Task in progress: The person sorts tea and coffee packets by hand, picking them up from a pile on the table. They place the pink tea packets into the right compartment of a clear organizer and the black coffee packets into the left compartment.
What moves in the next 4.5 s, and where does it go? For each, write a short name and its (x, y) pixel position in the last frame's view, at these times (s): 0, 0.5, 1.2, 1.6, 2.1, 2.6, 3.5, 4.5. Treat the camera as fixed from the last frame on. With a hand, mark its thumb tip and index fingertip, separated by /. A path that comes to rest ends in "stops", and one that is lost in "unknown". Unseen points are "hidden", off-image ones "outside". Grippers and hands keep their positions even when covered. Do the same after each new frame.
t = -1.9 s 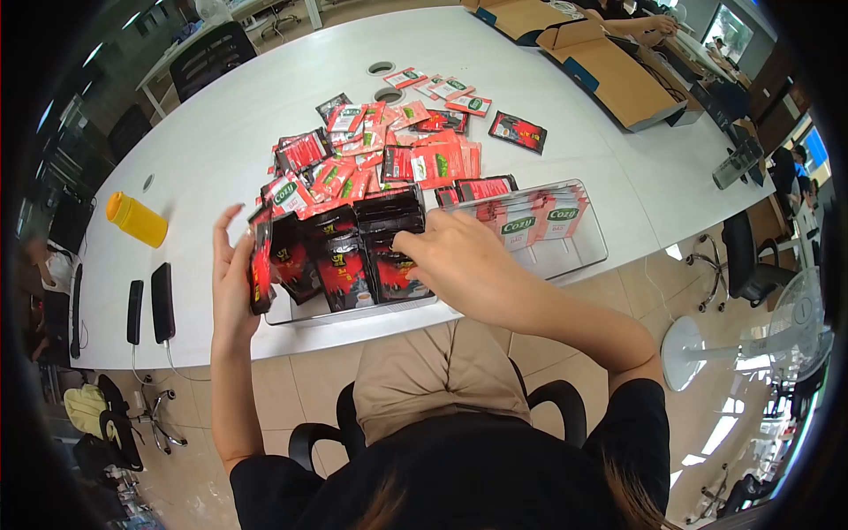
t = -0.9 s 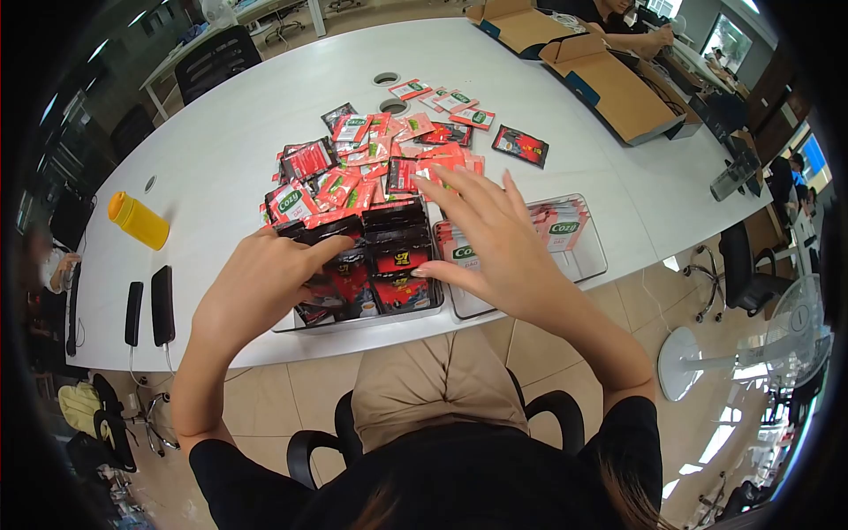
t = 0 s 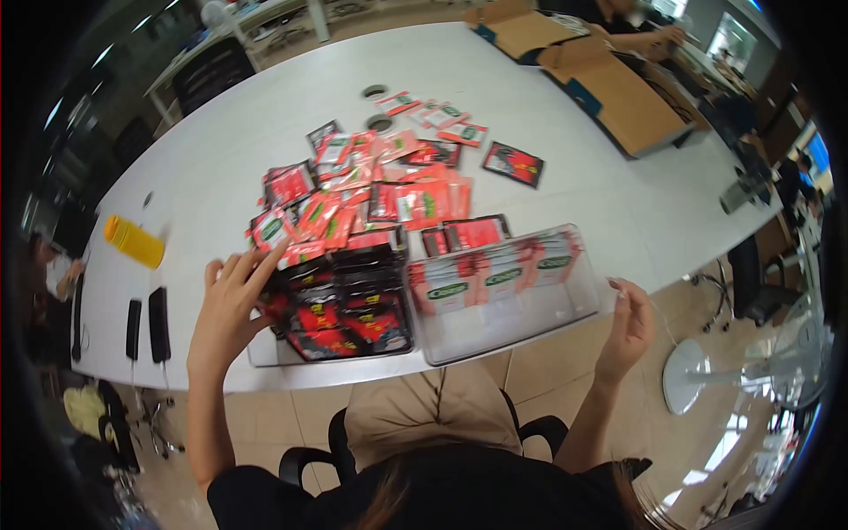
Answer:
left hand: (270, 320)/(281, 243) (329, 351)/(337, 305) (313, 346)/(312, 309) (318, 341)/(322, 253) (315, 333)/(309, 250) (243, 528)/outside unknown
right hand: (622, 295)/(618, 286) (614, 299)/(610, 284) (436, 372)/(439, 353) (325, 395)/(355, 355) (337, 396)/(348, 345) unknown

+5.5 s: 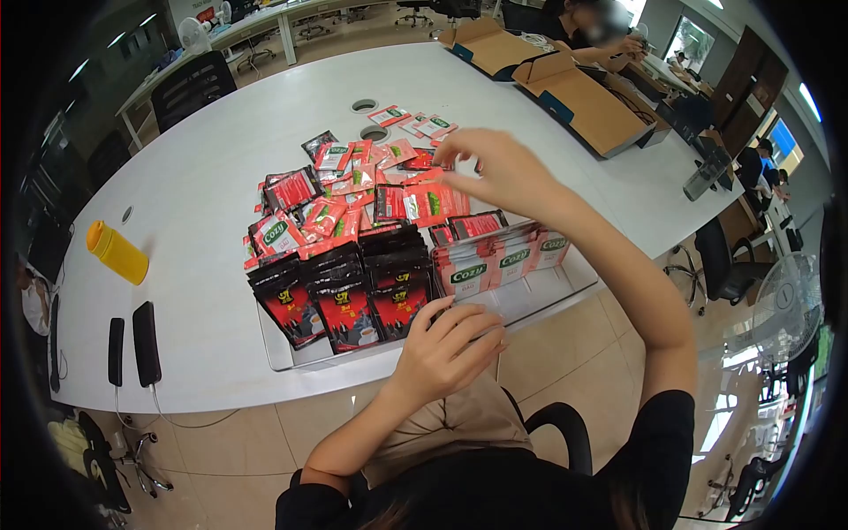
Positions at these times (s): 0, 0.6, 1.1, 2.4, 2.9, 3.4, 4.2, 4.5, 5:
pink Cozy tea packet: hidden (435, 142) (425, 170) (436, 160) (445, 144) (470, 285) (551, 319) (525, 290) (478, 281)
pink Cozy tea packet: hidden hidden hidden hidden (429, 172) (429, 234) (396, 343) (429, 347) (434, 350)
pink Cozy tea packet: hidden hidden hidden hidden hidden hidden (358, 377) (396, 373) (394, 368)
left hand: (495, 349)/(502, 334) (472, 344)/(491, 322) (472, 343)/(490, 323) (472, 345)/(490, 322) (472, 343)/(493, 325) (441, 363)/(368, 272) (391, 350)/(378, 318) (426, 351)/(413, 335) (433, 359)/(424, 338)
right hand: (450, 181)/(448, 158) (438, 155)/(445, 143) (434, 187)/(430, 164) (445, 177)/(446, 157) (443, 165)/(449, 151) (474, 267)/(471, 249) (540, 311)/(524, 269) (531, 255)/(525, 250) (491, 287)/(491, 269)

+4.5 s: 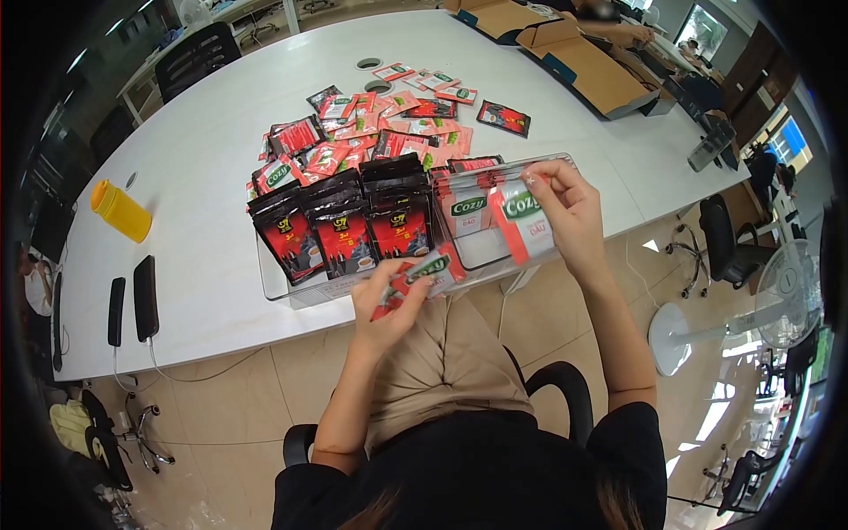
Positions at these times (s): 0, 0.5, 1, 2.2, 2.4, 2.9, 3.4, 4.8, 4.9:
pink Cozy tea packet: (525, 219) (478, 208) (465, 211) stops
pink Cozy tea packet: (427, 274) (435, 282) (436, 283) (515, 206) stops
pink Cozy tea packet: (392, 299) (393, 300) (393, 302) (413, 296) (413, 297) (434, 290) (555, 196) stops
left hand: (424, 277)/(411, 259) (431, 287)/(422, 265) (433, 291)/(424, 267) (437, 294)/(432, 276) (439, 299)/(430, 280) (445, 293)/(447, 271) (448, 289)/(449, 273) (295, 150)/(298, 122) (290, 142)/(294, 118)
right hand: (530, 179)/(524, 176) (490, 211)/(490, 192) (478, 223)/(472, 197) (529, 201)/(535, 178) (521, 205)/(531, 177) (476, 271)/(462, 253) (558, 199)/(558, 164) (627, 172)/(599, 162) (627, 172)/(599, 161)

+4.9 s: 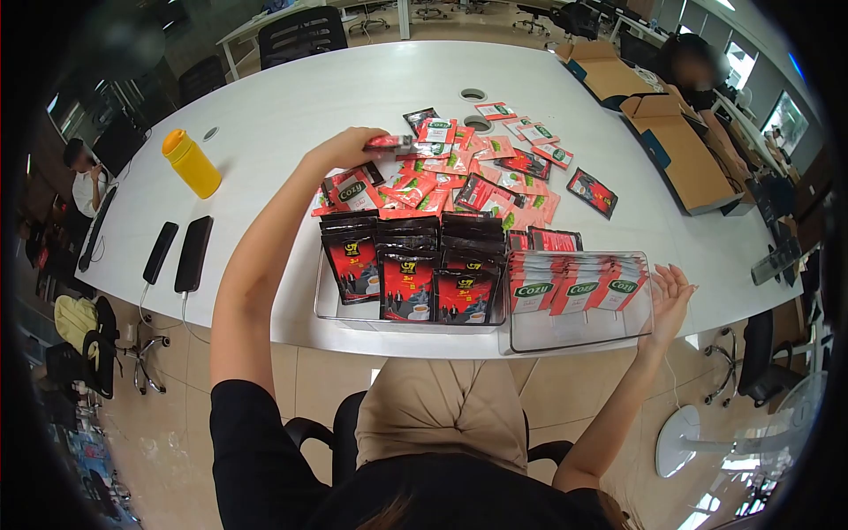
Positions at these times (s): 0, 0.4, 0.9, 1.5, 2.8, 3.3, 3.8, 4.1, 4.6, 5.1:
black coffee packet: (386, 143) (353, 123) (345, 129) (251, 176) (482, 334) (460, 322) (352, 286) (357, 285) (346, 276) (353, 281)
small stack of black coffee packets: hidden (362, 111) (340, 112) (204, 187) (299, 241) (256, 266) (259, 280) (262, 279) (256, 285) (375, 318)
pink Cozy tea packet: (403, 147) (363, 144) (354, 156) hidden hidden hidden hidden hidden hidden hidden
left hand: (378, 156)/(388, 133) (358, 139)/(356, 136) (348, 142)/(350, 135) (255, 194)/(240, 171) (336, 250)/(325, 239) (278, 257)/(271, 242) (268, 275)/(275, 259) (270, 275)/(278, 259) (263, 278)/(275, 262) (339, 345)/(314, 302)
right hand: (694, 284)/(671, 265) (691, 284)/(670, 266) (689, 284)/(669, 267) (696, 319)/(689, 299) (462, 350)/(481, 325) (442, 336)/(455, 311) (353, 291)/(351, 259) (334, 329)/(365, 323) (330, 337)/(347, 304) (381, 328)/(371, 311)

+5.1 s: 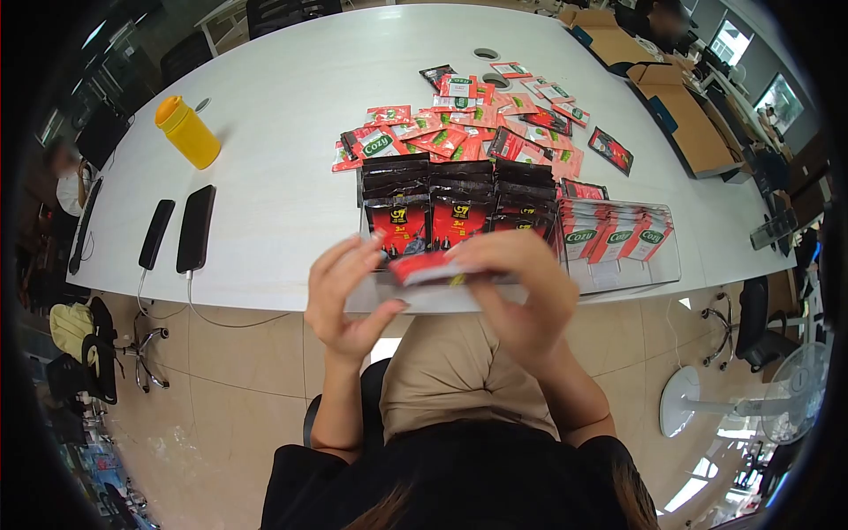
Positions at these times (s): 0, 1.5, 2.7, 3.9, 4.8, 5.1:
small stack of black coffee packets: (437, 269) (521, 241) stops
pink Cozy tea packet: hidden hidden hidden hidden (535, 142) (573, 111)
pink Cozy tea packet: hidden hidden hidden hidden (277, 170) (293, 221)
pink Cozy tea packet: hidden hidden hidden hidden (294, 130) (301, 186)
left hand: (407, 300)/(372, 253) (357, 233)/(370, 227) (392, 152)/(388, 115) (470, 118)/(470, 106) (256, 196)/(273, 185) (275, 244)/(284, 228)
right hand: (463, 274)/(463, 252) (613, 272)/(609, 269) (683, 262)/(669, 226) (690, 264)/(670, 229) (537, 161)/(543, 143) (589, 121)/(589, 120)

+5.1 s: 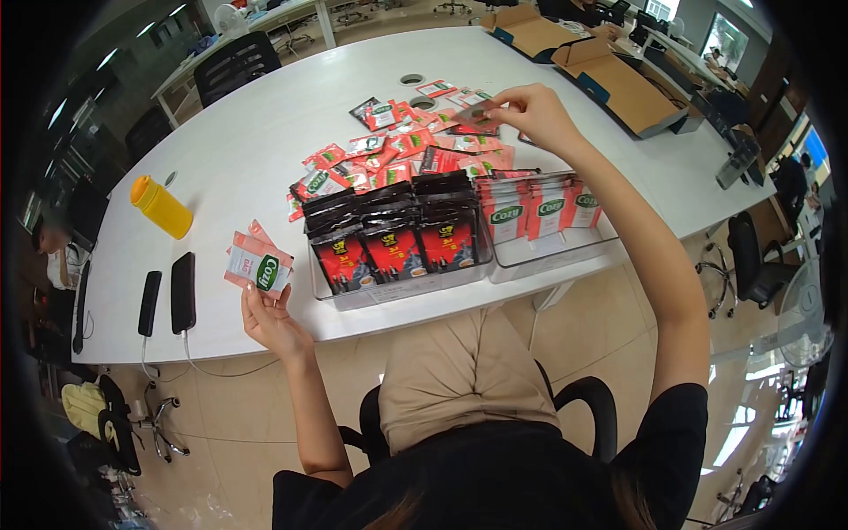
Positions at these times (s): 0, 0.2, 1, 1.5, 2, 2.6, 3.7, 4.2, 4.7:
pink Cozy tea packet: (477, 113) (511, 133) (516, 234) (507, 225) stops
pink Cozy tea packet: (257, 268) (252, 263) (251, 268) (253, 268) (256, 293) (472, 285) (552, 215) stops
pink Cozy tea packet: (258, 237) (252, 234) (251, 240) (253, 240) (257, 261) (438, 295) (480, 309) (491, 301) (573, 235)
left hand: (245, 290)/(252, 275) (245, 283)/(253, 270) (245, 288)/(251, 274) (245, 288)/(252, 274) (246, 313)/(255, 302) (445, 312)/(450, 299) (460, 329)/(439, 295) (479, 320)/(456, 285) (500, 387)/(499, 327)
right hand: (495, 116)/(497, 115) (536, 122)/(522, 122) (532, 233)/(516, 211) (524, 224)/(484, 163) (515, 226)/(486, 169) (493, 318)/(498, 286) (562, 220)/(558, 197) (555, 223)/(563, 197) (595, 241)/(598, 224)

